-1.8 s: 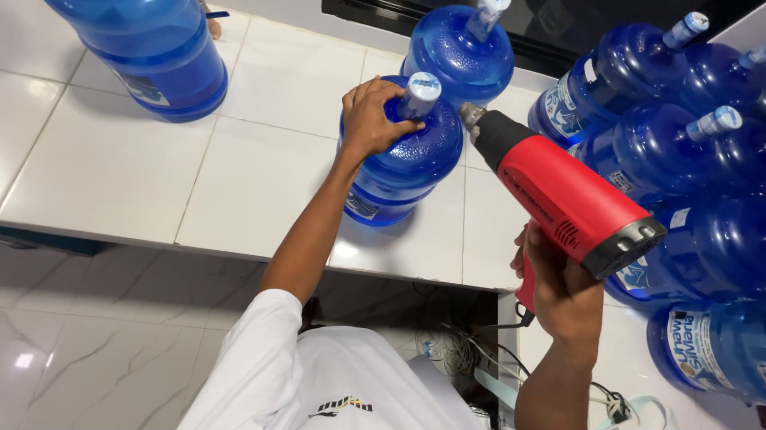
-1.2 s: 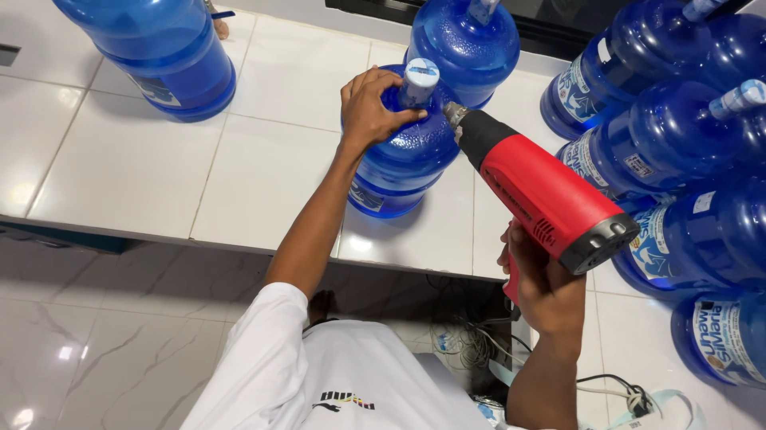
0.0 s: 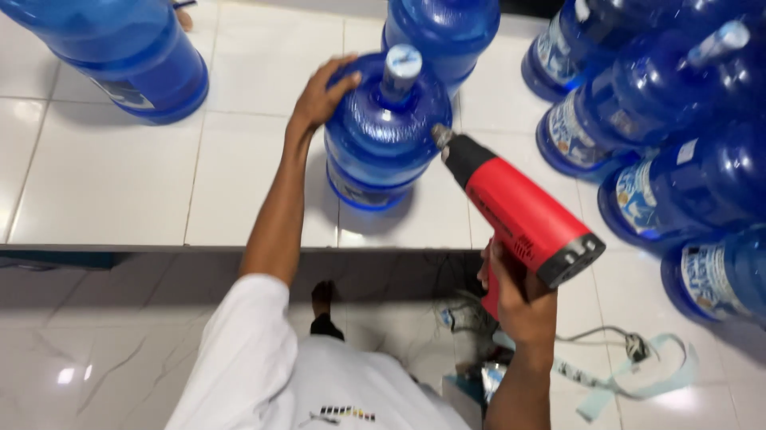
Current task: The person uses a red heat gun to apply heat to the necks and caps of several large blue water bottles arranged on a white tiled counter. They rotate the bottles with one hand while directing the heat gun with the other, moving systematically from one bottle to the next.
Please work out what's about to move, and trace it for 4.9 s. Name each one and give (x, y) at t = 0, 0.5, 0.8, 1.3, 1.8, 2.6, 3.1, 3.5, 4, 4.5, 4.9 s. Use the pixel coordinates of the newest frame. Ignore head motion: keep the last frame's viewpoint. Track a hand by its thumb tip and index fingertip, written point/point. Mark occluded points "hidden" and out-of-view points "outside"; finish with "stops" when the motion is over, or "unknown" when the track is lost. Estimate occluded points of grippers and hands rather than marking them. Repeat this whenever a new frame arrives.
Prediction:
red and black heat gun: (517, 213) (555, 280) (543, 264) (551, 250) (536, 246) (597, 245) (566, 227) (567, 216) (607, 243) (584, 245) (573, 226)
large blue water bottle: (383, 134) (406, 236) (400, 216) (417, 188) (425, 186) (476, 150) (471, 158) (489, 148) (510, 142) (508, 174) (503, 174)
left hand: (357, 83)/(358, 62) (391, 220)/(337, 161) (393, 211)/(331, 142) (447, 186)/(379, 159) (430, 195)/(381, 161) (487, 182)/(490, 140) (441, 188)/(440, 119) (437, 187)/(439, 113) (512, 182)/(497, 140) (470, 194)/(472, 147) (464, 189)/(470, 145)
right hand: (495, 245)/(492, 257) (533, 317)/(513, 322) (521, 304)/(502, 308) (520, 288)/(507, 295) (515, 285)/(505, 294) (566, 271)/(545, 277) (535, 262)/(527, 271) (537, 252)/(529, 259) (571, 268)/(558, 277) (555, 274)/(545, 278) (546, 257)/(536, 269)

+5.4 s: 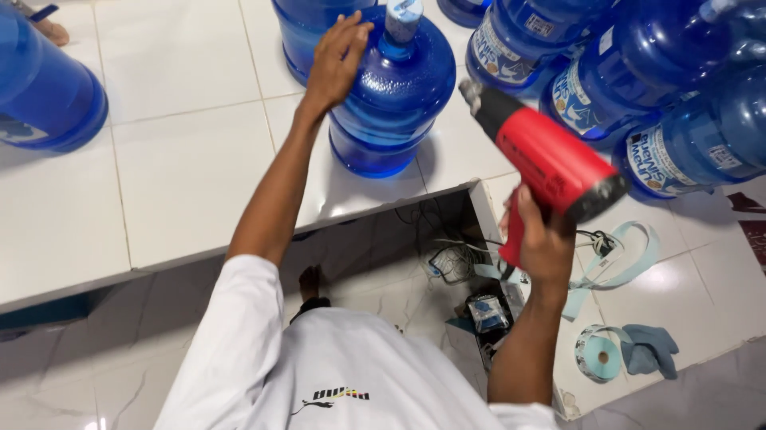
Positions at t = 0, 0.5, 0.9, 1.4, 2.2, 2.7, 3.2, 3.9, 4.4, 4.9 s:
red and black heat gun: (548, 158) (528, 293) (541, 296) (580, 323) (672, 238) (711, 164) (709, 142) (699, 139) (707, 142) (655, 159)
large blue water bottle: (388, 93) (391, 94) (429, 82) (549, 108) (647, 158) stops
left hand: (367, 44)/(371, 25) (358, 140)/(337, 58) (400, 137)/(395, 57) (508, 150)/(516, 66) (572, 176)/(592, 112) (468, 168)/(472, 147) (470, 166)/(474, 146) unknown
right hand: (525, 193)/(516, 199) (495, 302)/(484, 296) (512, 297)/(497, 287) (555, 304)/(526, 300) (635, 229)/(615, 232) (663, 159)/(639, 174) (668, 133)/(649, 151) (657, 135)/(643, 151) (663, 140)/(655, 154) (611, 170)/(614, 167)

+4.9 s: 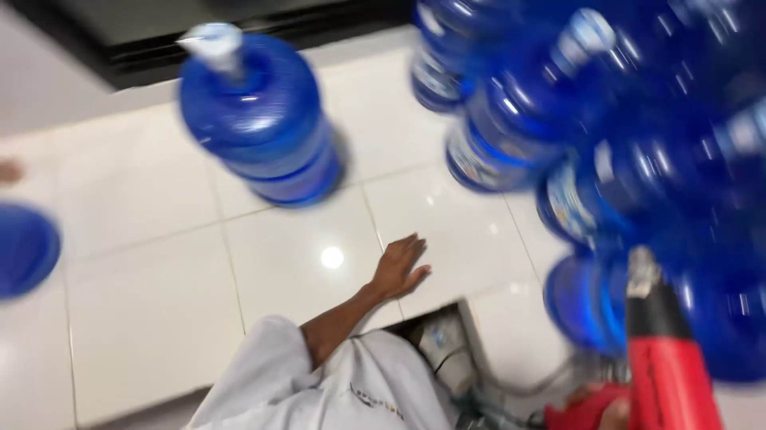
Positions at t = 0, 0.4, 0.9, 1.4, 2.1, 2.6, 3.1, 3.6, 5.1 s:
red and black heat gun: (666, 376) (600, 257) (484, 210) (412, 159) (338, 152) (331, 157) (340, 169) (363, 148) (351, 179)
large blue water bottle: (263, 122) (263, 122) (280, 131) (285, 129) (283, 131) (283, 130) (282, 130) (280, 130) (275, 136)
left hand: (421, 264)/(416, 239) (246, 116)/(185, 71) (257, 101)/(225, 70) (259, 97)/(230, 68) (256, 97)/(227, 69) (255, 96)/(227, 70) (254, 96)/(227, 70) (253, 98)/(225, 71) (245, 118)/(217, 70)
right hand: (611, 374)/(613, 378) (580, 303)/(552, 280) (450, 252)/(448, 230) (393, 210)/(400, 208) (327, 212)/(332, 201) (320, 220)/(322, 201) (335, 223)/(338, 210) (346, 203)/(353, 192) (341, 227)/(346, 230)

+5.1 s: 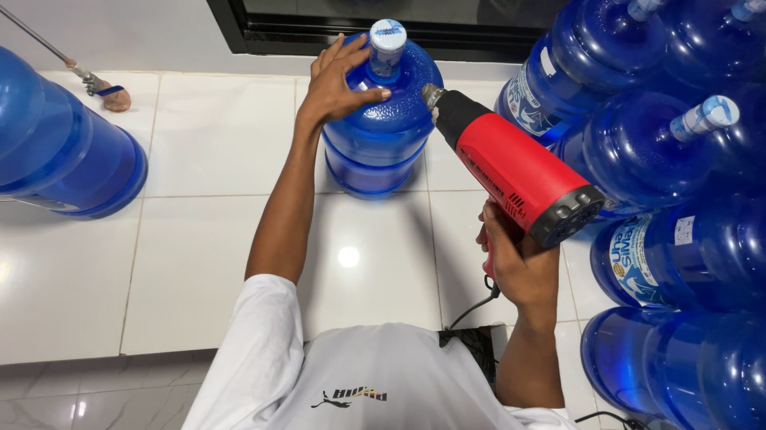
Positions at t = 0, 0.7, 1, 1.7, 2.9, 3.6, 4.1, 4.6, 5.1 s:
red and black heat gun: (512, 167) (534, 223) (551, 251) (515, 264) (479, 254) (510, 246) (562, 262) (545, 274) (531, 286)
large blue water bottle: (377, 119) (377, 115) (372, 132) (353, 160) (353, 158) (387, 143) (413, 145) stops
left hand: (388, 93)/(373, 45) (365, 47)/(372, 29) (328, 98)/(324, 70) (353, 228)/(315, 181) (348, 204)/(301, 149) (428, 188)/(385, 144) (458, 181)/(466, 156) (454, 185)/(461, 163) (447, 193)/(454, 168)
right hand: (490, 209)/(488, 213) (507, 252)/(502, 259) (520, 281)/(513, 281) (483, 304)/(475, 308) (452, 292)/(451, 292) (483, 280)/(477, 283) (528, 290)/(516, 294) (510, 309)/(503, 312) (500, 319)/(498, 319)

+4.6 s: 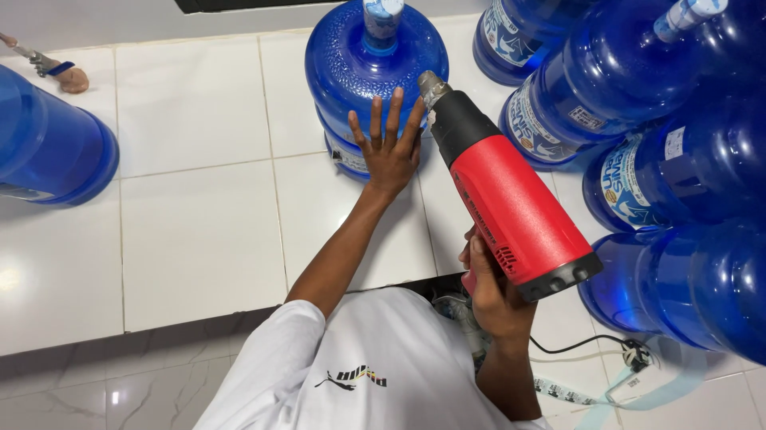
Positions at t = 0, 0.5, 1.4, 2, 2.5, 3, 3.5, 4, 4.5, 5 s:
red and black heat gun: (510, 197) (498, 212) (545, 214) (524, 233) (511, 223) (542, 188) (543, 200) (534, 215) (563, 223) (560, 215)
large blue water bottle: (373, 91) (372, 92) (410, 77) (409, 80) (404, 78) (436, 75) (434, 78) (432, 78) (435, 81) (438, 82)
left hand: (421, 125)/(424, 98) (414, 134)/(416, 105) (468, 106)/(455, 77) (422, 120)/(405, 47) (403, 126)/(396, 50) (488, 122)/(467, 77) (482, 122)/(467, 80) (472, 117)/(460, 74) (487, 3)/outside outside
right hand: (476, 237)/(471, 241) (469, 250)/(469, 250) (504, 251)/(494, 259) (483, 269)/(478, 267) (466, 259)/(467, 255) (499, 230)/(493, 237) (498, 234)/(488, 239) (491, 249)/(487, 249) (510, 251)/(496, 268) (511, 249)/(505, 251)

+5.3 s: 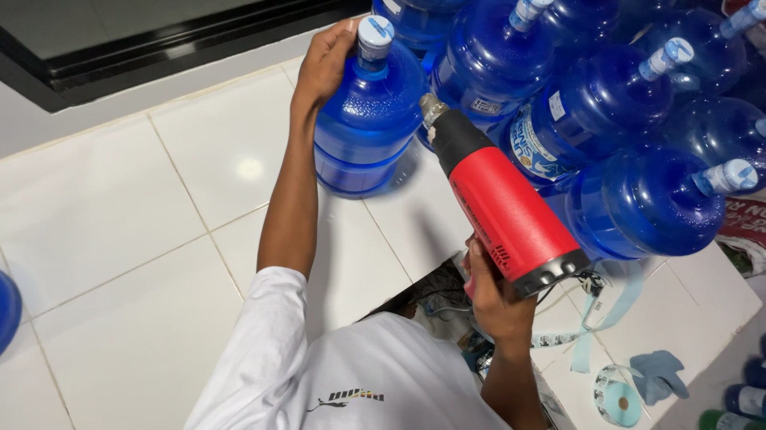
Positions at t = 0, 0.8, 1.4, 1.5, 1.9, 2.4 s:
red and black heat gun: (503, 203) (498, 201) (486, 201) (486, 204) (501, 241) (534, 248)
large blue water bottle: (361, 113) (365, 115) (362, 114) (363, 113) (367, 119) (373, 153)
left hand: (354, 24)/(374, 16) outside outside/(367, 7) outside/(353, 13) (357, 48)/(357, 31) (352, 209)/(314, 154)
right hand: (476, 245)/(474, 243) (474, 241)/(475, 236) (466, 240)/(464, 238) (465, 246)/(464, 245) (477, 278)/(477, 272) (512, 287)/(507, 289)

